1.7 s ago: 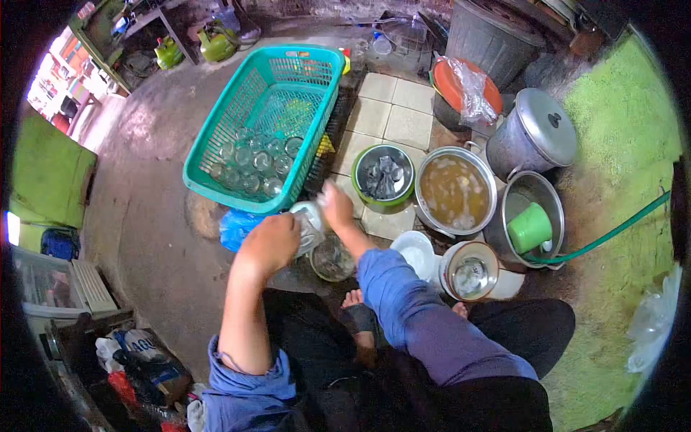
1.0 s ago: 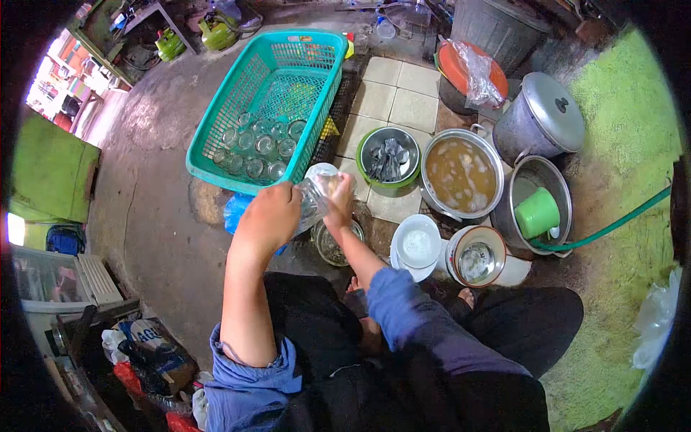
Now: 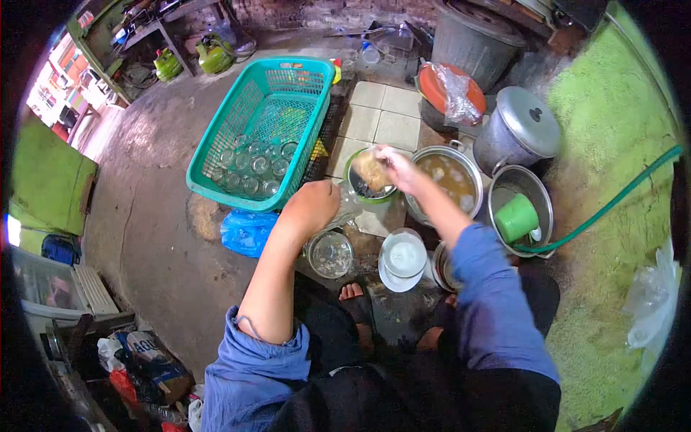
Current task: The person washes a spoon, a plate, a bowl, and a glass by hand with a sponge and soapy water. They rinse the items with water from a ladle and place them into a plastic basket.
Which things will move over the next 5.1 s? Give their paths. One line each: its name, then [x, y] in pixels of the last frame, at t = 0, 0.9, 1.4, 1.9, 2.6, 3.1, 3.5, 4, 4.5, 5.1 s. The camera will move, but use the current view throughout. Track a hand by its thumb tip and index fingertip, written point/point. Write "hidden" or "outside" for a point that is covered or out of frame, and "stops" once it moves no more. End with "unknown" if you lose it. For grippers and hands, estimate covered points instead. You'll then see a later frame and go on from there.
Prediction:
clear glass mug: [343, 205] [453, 217] [444, 224] [446, 190] [460, 173] [459, 167] [447, 186] [436, 177] [453, 179] [500, 187]
soapy yellowish sponge: [370, 170] hidden hidden [451, 191] [439, 199] [464, 190] hidden hidden hidden hidden
left hand: [338, 187]/[330, 195] [469, 181]/[446, 195] [474, 172]/[448, 187] [441, 133]/[427, 161] [439, 158]/[448, 166] [443, 148]/[459, 154] [438, 149]/[461, 149] [429, 137]/[449, 139] [434, 135]/[455, 134] [476, 148]/[466, 182]
right hand: [378, 153]/[371, 148] [454, 228]/[444, 223] [439, 232]/[436, 227] [486, 198]/[469, 180] [457, 196]/[454, 186] [479, 187]/[488, 178] [476, 161]/[467, 144] [476, 157]/[460, 145] [480, 167]/[474, 145] [481, 168]/[462, 162]

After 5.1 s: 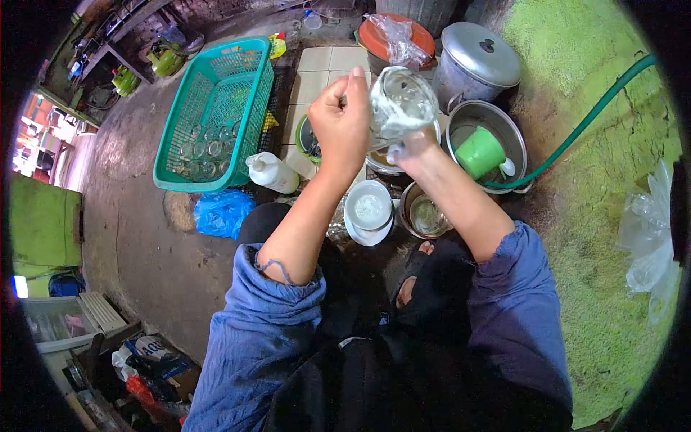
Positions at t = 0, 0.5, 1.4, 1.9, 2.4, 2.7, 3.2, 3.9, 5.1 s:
clear glass mug: [399, 106] [383, 91] [377, 87] [381, 101] [365, 93] [393, 86] [269, 85] [230, 107] [312, 179]
soapy yellowish sponge: hidden hidden hidden [417, 72] [421, 100] [423, 117] [425, 142] stops
left hand: [357, 71]/[357, 109] [334, 73]/[355, 81] [393, 97]/[360, 78] [377, 80]/[373, 71] [365, 73]/[347, 66] [425, 109]/[351, 58] [284, 57]/[250, 63] [220, 78]/[219, 82] [325, 184]/[309, 173]
right hand: [398, 97]/[377, 96] [379, 89]/[395, 61] [384, 76]/[399, 55] [400, 62]/[422, 57] [412, 82]/[395, 72] [404, 94]/[394, 93] [558, 223]/[557, 215] [502, 333]/[516, 333] [494, 124]/[493, 121]

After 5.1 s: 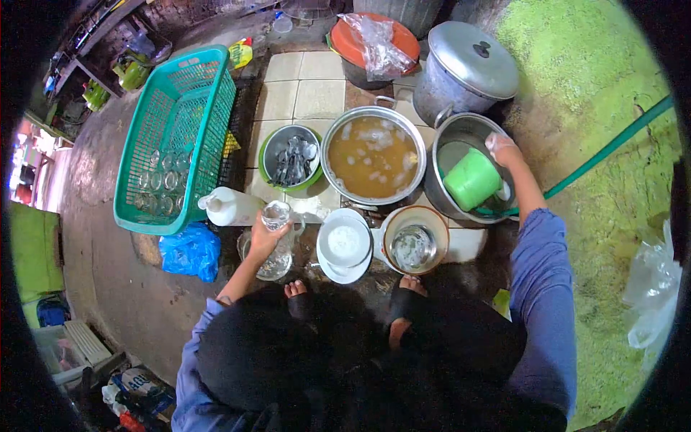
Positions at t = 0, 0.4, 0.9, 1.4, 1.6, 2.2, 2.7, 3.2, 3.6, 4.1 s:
green plastic water ladle: [472, 180] [472, 180] [472, 180] [472, 180] [472, 180] [472, 180] [472, 180] [472, 180] [471, 179] [467, 163]
wide aluminium pot of brown soapy water: [373, 156] [373, 156] [370, 154] [371, 126] stops
left hand: [291, 224]/[273, 210] [296, 216]/[273, 203] [298, 217]/[275, 205] [294, 220]/[276, 202] [293, 221]/[274, 202] [291, 231]/[266, 210] [287, 236]/[271, 221] [317, 264]/[310, 258] [327, 257]/[320, 246] [321, 247]/[317, 246]
right hand: [489, 144]/[488, 139] [358, 208]/[358, 201] [352, 206]/[353, 206] [376, 176]/[368, 173] [360, 156]/[356, 147] [363, 157]/[364, 155] [363, 162]/[363, 161] [393, 117]/[400, 109] [487, 161]/[488, 157] [489, 154]/[497, 152]

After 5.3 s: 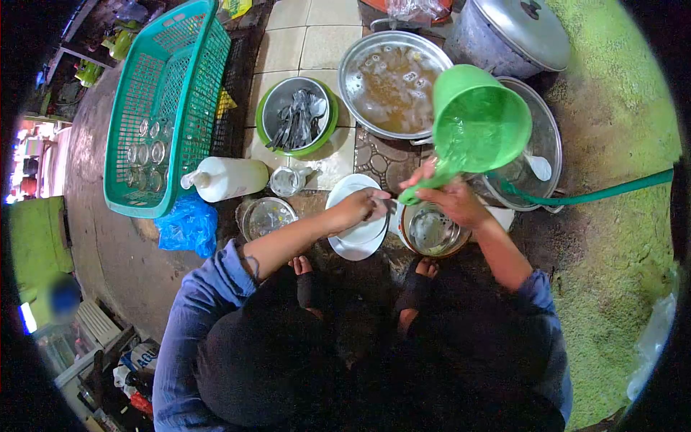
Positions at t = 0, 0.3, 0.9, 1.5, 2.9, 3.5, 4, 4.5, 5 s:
green plastic water ladle: [479, 121] [425, 109] [380, 145] [528, 104] [447, 118] [398, 119] [403, 134] [432, 152] [497, 178]
white bowl with rooster pattern: [357, 212] [357, 212] [356, 222] [360, 189] [372, 208] [359, 181] [364, 190] [366, 193] [207, 127]
left hand: [379, 202]/[384, 203] [386, 200]/[388, 196] [355, 245]/[362, 228] [364, 210]/[369, 199] [355, 179]/[372, 188] [363, 190]/[365, 191] [368, 207]/[362, 203] [366, 210]/[360, 202] [155, 133]/[175, 123]
right hand: [420, 195]/[425, 175] [377, 188]/[370, 174] [364, 200]/[358, 192] [494, 148]/[498, 150] [388, 187]/[391, 173] [378, 193]/[376, 185] [402, 203]/[398, 190] [425, 215]/[421, 204] [461, 227]/[458, 227]

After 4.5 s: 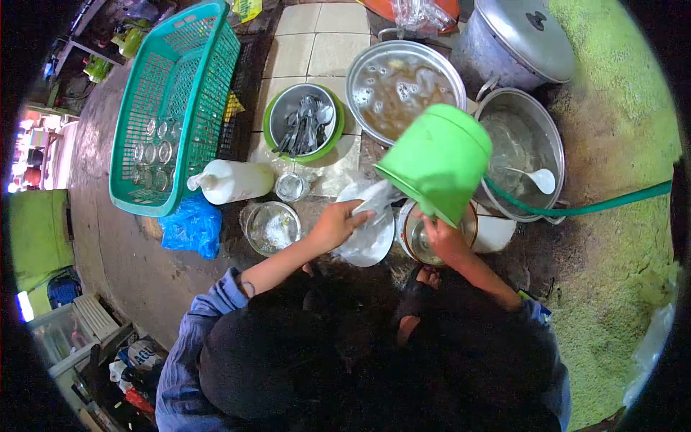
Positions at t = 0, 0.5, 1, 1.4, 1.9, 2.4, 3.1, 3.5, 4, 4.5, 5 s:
green plastic water ladle: [436, 162] [498, 189] [659, 163] [655, 146] [664, 163] [664, 164] [668, 162] [654, 158] [520, 147] [541, 168] [471, 206]
white bowl with rooster pattern: [370, 201] [213, 130] [135, 115] [148, 128] [149, 121] [151, 117] [150, 126] stops
white plate: [365, 235] [365, 235] [365, 235] [365, 235] [365, 235] [365, 235] [365, 235] [365, 235] [365, 235] [366, 222] [364, 189]
left hand: [369, 217]/[364, 209] [165, 134]/[185, 124] [122, 125]/[126, 120] [137, 138]/[140, 132] [137, 137]/[137, 137] [145, 126]/[142, 112] [147, 141]/[145, 135] [146, 142]/[144, 146] [283, 197]/[286, 184] [354, 245]/[340, 245] [369, 207]/[364, 202]
right hand: [427, 223]/[424, 213] [462, 236]/[460, 236] [601, 247]/[612, 215] [611, 227]/[619, 203] [624, 222]/[631, 202] [623, 223]/[629, 204] [626, 224]/[632, 205] [618, 217]/[619, 203] [511, 177]/[519, 183] [539, 203]/[535, 213] [470, 262]/[471, 264]

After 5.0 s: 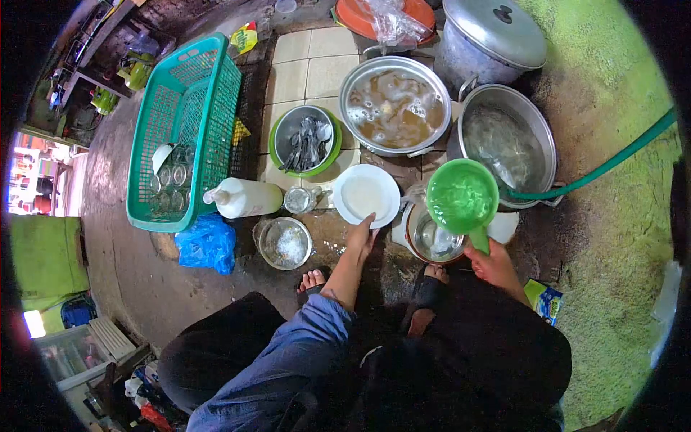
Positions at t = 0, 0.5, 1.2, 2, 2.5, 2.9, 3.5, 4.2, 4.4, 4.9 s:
green plastic water ladle: [462, 195] [436, 191] [438, 162] [487, 107] [496, 124] [495, 126] [495, 128] [515, 147] [522, 171] [498, 170]
white plate: [366, 197] [366, 200] [375, 203] [351, 182] [165, 150] [170, 191] [173, 187] [179, 183] stops
left hand: [372, 214]/[368, 210] [377, 211]/[375, 202] [380, 226]/[382, 203] [351, 158]/[339, 148] [156, 178]/[161, 171] [172, 204]/[171, 203] [186, 210]/[173, 213] [214, 157]/[214, 155] [358, 206]/[360, 193] [427, 216]/[428, 202]
right hand: [468, 248]/[471, 251] [447, 243]/[455, 235] [449, 221]/[455, 210] [477, 163]/[484, 165] [491, 169]/[501, 164] [492, 169]/[502, 162] [490, 169]/[496, 163] [502, 171]/[498, 159] [480, 215]/[482, 198] [454, 216]/[456, 204]

